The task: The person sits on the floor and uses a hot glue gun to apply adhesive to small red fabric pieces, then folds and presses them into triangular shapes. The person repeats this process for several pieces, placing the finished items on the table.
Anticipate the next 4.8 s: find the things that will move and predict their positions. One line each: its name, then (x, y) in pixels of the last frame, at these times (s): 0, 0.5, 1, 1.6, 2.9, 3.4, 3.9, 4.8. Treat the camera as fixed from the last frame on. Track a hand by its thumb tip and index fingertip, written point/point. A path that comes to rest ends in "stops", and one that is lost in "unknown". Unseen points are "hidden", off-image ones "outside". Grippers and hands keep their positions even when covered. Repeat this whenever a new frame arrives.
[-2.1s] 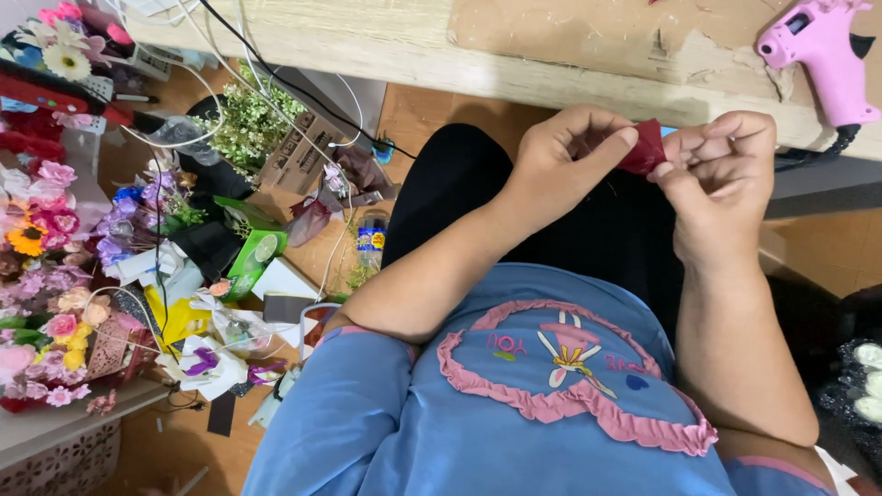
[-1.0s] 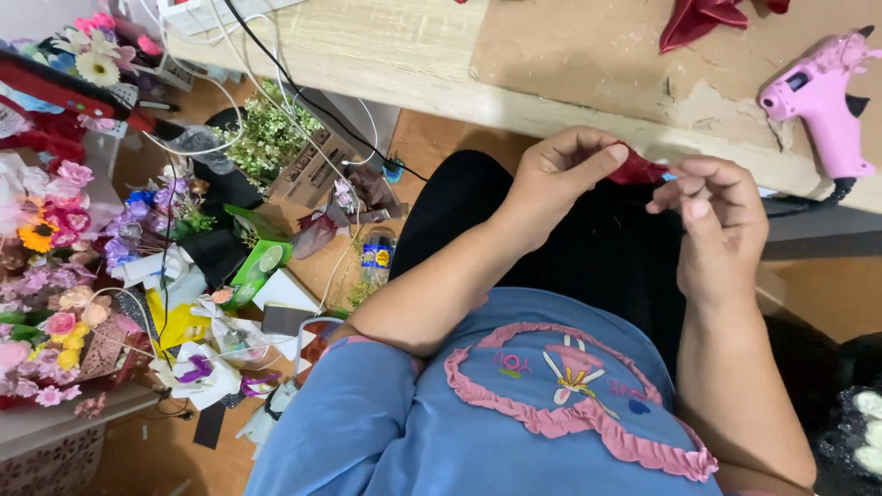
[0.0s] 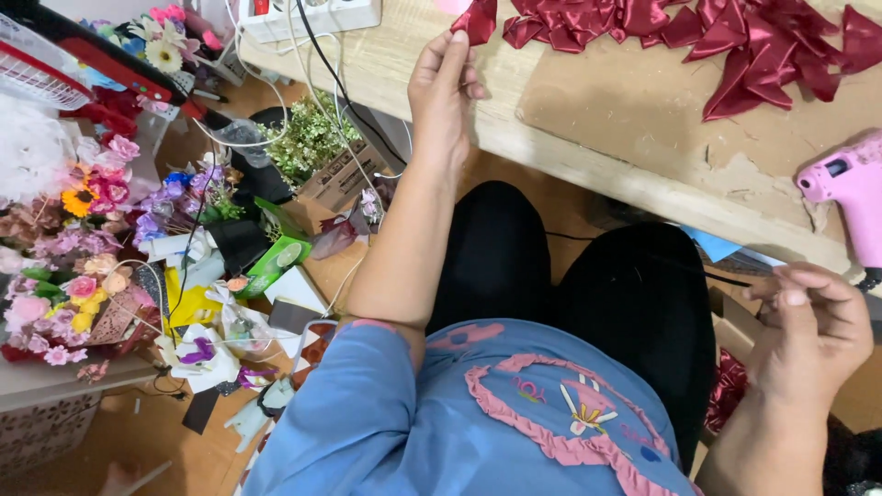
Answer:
red satin triangle: hidden hidden hidden hidden (679, 110) (614, 100) (566, 62) (544, 199)
left hand: (464, 41)/(465, 37) (500, 33)/(467, 5) (566, 164)/(597, 155) (596, 209)/(574, 210) (644, 117)/(684, 70) (619, 107)/(630, 95) (578, 71)/(579, 64) (564, 208)/(563, 189)
right hand: (787, 285)/(798, 279) (796, 291)/(804, 284) (728, 271)/(737, 262) (657, 178)/(703, 137) (661, 198)/(707, 149) (734, 157)/(857, 106) (584, 158)/(617, 98) (636, 196)/(665, 119)

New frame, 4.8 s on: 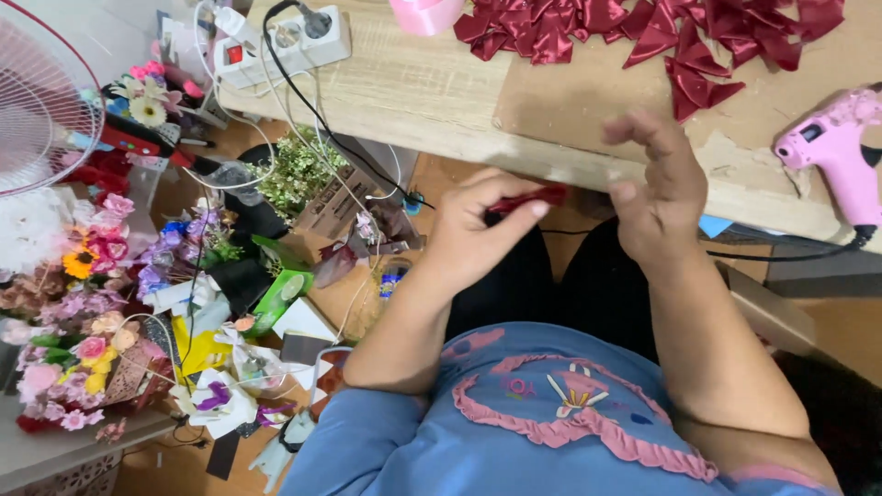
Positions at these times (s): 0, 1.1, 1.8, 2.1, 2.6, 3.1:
red satin triangle: (528, 201) (638, 216) (638, 199) (625, 197) (618, 191) (593, 118)
pink hot glue gun: (832, 143) (832, 143) (832, 143) (836, 142) (862, 125) outside
left hand: (548, 208)/(544, 190) (623, 214)/(623, 212) (633, 215)/(644, 208) (616, 212)/(627, 196) (616, 200)/(632, 194) (597, 128)/(606, 105)
right hand: (616, 186)/(633, 109) (681, 224)/(695, 215) (695, 220)/(706, 211) (811, 171)/outside (844, 166)/outside (866, 167)/outside

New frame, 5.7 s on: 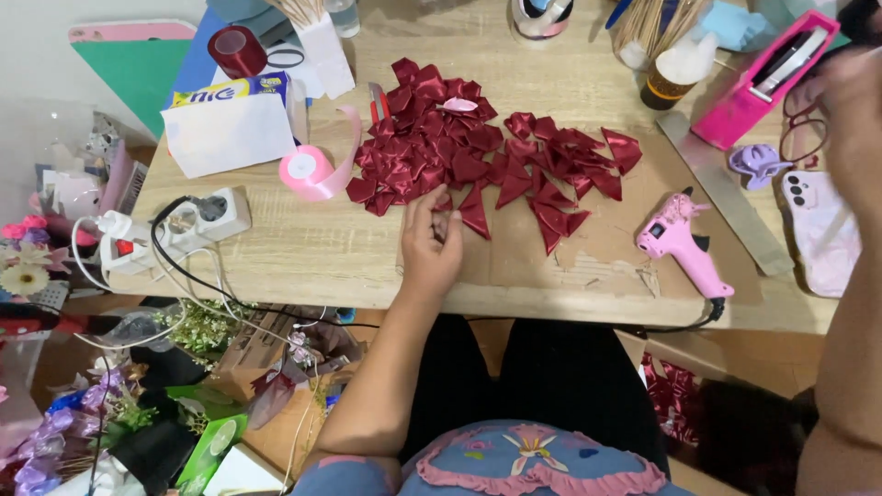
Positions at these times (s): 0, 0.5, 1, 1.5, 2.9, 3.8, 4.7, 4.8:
pink hot glue gun: (677, 238) (672, 253) (657, 333) (589, 357) (524, 348) (520, 345) (526, 343) (528, 346)
long translucent glue stick: hidden hidden (671, 404) (625, 403) (702, 433) (718, 448) (712, 440) (702, 436)
left hand: (453, 216)/(443, 188) (463, 278)/(462, 268) (651, 406)/(644, 353) (606, 408)/(603, 389) (549, 393)/(546, 378) (556, 384)/(543, 388) (554, 377)/(544, 378) (556, 378)/(545, 382)
right hand: (773, 119)/(805, 99) (683, 287)/(707, 275) (663, 380)/(646, 391) (628, 402)/(602, 382) (710, 434)/(715, 429) (715, 444)/(721, 435) (702, 435)/(706, 426) (700, 433)/(701, 422)

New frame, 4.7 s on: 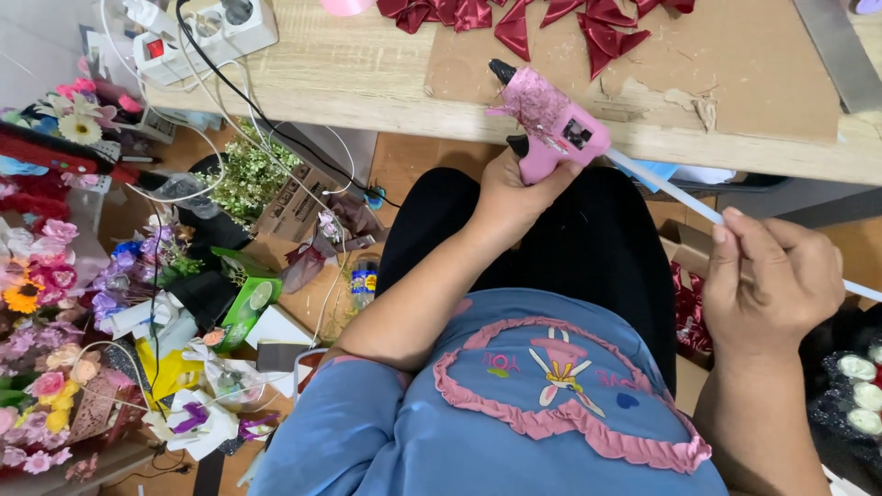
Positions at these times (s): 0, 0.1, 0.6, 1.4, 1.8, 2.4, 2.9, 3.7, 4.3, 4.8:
red satin triangle: (609, 44) (609, 44) (609, 44) (609, 44) (609, 44) (609, 44) (609, 44) (609, 44) (622, 39) (599, 59)
pink hot glue gun: (551, 121) (553, 125) (562, 134) (556, 127) (524, 101) (576, 96) (666, 100) (799, 15) (846, 7) (837, 13)
long translucent glue stick: (735, 226) (724, 225) (712, 235) (712, 224) (714, 159) (804, 117) (865, 136) outside outside outside
left hand: (576, 166)/(564, 169) (577, 168)/(565, 173) (582, 173)/(557, 195) (582, 175)/(572, 183) (565, 150)/(562, 158) (609, 143)/(618, 135) (697, 149)/(705, 138) (648, 103)/(643, 59) (627, 61)/(613, 54) (586, 71)/(588, 52)
right hand: (725, 222)/(732, 212) (723, 222)/(727, 211) (698, 226)/(700, 214) (696, 214)/(707, 207) (737, 224)/(791, 207) (653, 198)/(661, 179) (667, 181)/(693, 153) (754, 97)/(756, 101) (776, 95)/(780, 97) (752, 108)/(771, 100)

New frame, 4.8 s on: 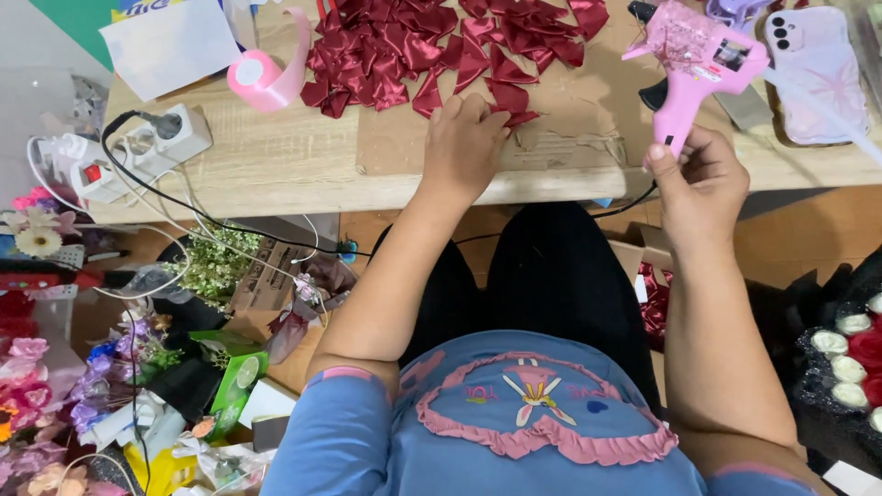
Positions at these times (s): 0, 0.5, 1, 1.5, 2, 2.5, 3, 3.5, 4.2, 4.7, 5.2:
red satin triangle: (511, 118) (503, 122) (503, 122) (503, 122) (510, 119) (509, 120) (515, 152) (497, 167) stops
pink hot glue gun: (701, 56) (625, 98) (603, 140) (643, 146) (638, 159) (639, 161) (604, 200) (576, 214) stops
long translucent glue stick: (841, 123) (782, 157) (766, 224) (792, 234) (770, 265) (770, 268) (741, 325) (718, 334) (713, 329) (721, 328) (712, 318)
left hand: (503, 129)/(501, 112) (600, 170)/(596, 141) (590, 187)/(585, 170) (556, 180)/(559, 165) (503, 110)/(477, 142) (498, 117)/(494, 122) (496, 159)/(498, 139) (481, 176)/(484, 168) (477, 176)/(482, 167) stops
right hand: (654, 145)/(669, 135) (597, 179)/(607, 165) (570, 206)/(586, 188) (587, 198)/(594, 184) (595, 202)/(591, 177) (585, 203)/(593, 179) (558, 227)/(562, 213) (540, 240)/(544, 246) (541, 240)/(547, 240) stops

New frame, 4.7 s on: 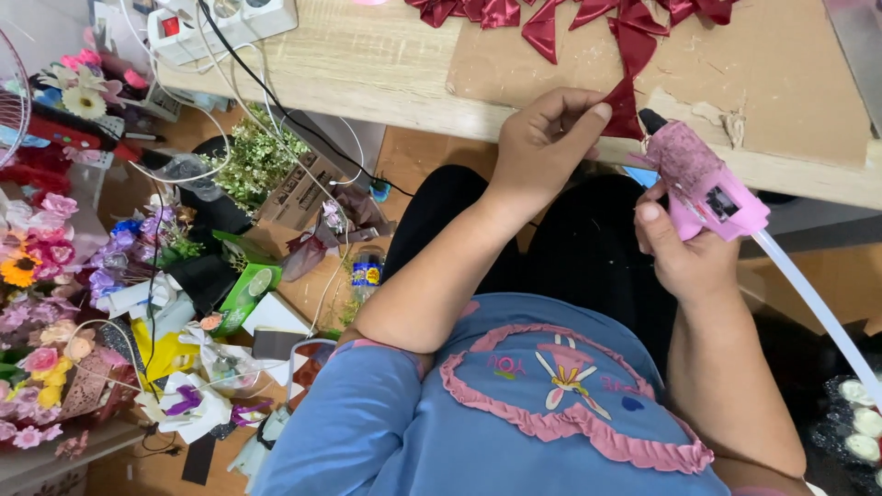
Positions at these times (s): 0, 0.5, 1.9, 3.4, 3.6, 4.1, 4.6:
red satin triangle: (622, 113) (624, 114) (593, 116) (585, 114) (579, 109) (582, 109) (630, 135)
pink hot glue gun: (703, 186) (689, 184) (673, 191) (661, 184) (757, 116) (746, 55) (747, 67)
long translucent glue stick: (831, 327) (813, 318) (799, 321) (790, 309) (867, 194) (863, 44) (855, 55)
left hand: (603, 112)/(609, 107) (606, 118)/(613, 111) (575, 114)/(579, 114) (569, 111)/(577, 105) (563, 105)/(571, 98) (565, 104)/(571, 99) (614, 128)/(619, 128)
right hand: (647, 204)/(652, 199) (638, 203)/(645, 202) (626, 209)/(638, 212) (622, 203)/(635, 210) (693, 149)/(709, 142) (726, 80)/(751, 111) (659, 166)/(674, 164)

